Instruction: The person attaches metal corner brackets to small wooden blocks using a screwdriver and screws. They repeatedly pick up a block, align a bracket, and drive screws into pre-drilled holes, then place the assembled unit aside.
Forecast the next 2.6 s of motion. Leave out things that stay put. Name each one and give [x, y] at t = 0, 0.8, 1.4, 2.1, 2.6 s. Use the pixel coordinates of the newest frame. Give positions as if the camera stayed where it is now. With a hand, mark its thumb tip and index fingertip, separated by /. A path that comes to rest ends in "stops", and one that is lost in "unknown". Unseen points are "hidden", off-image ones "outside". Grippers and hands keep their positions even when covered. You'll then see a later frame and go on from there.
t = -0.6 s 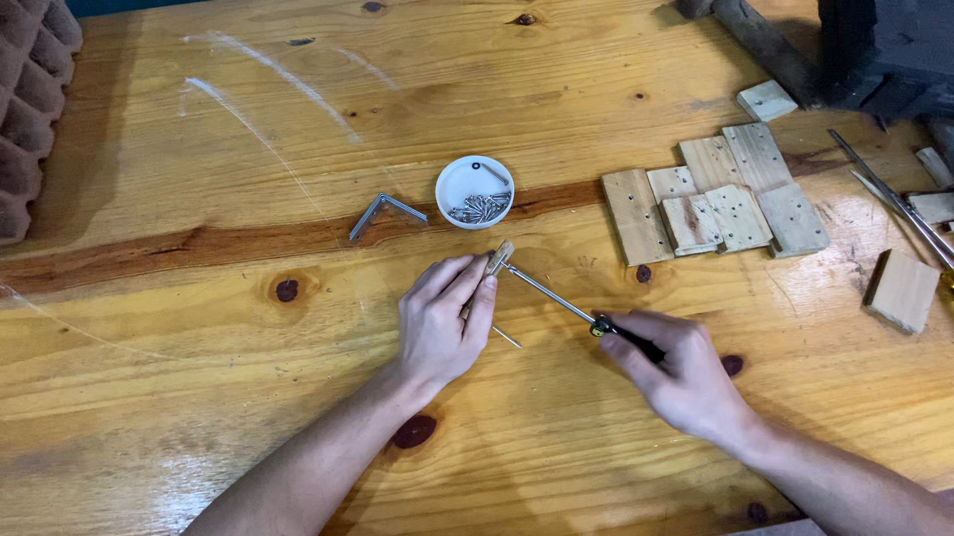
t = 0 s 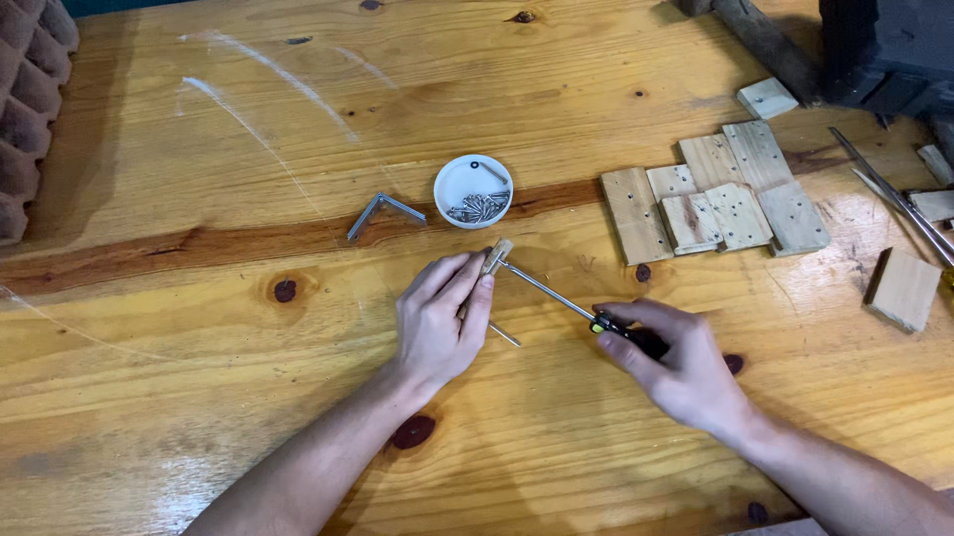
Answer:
right hand: [606, 342]/[598, 317] [611, 334]/[603, 366] [614, 328]/[605, 361] [612, 324]/[601, 364] [609, 331]/[596, 323]

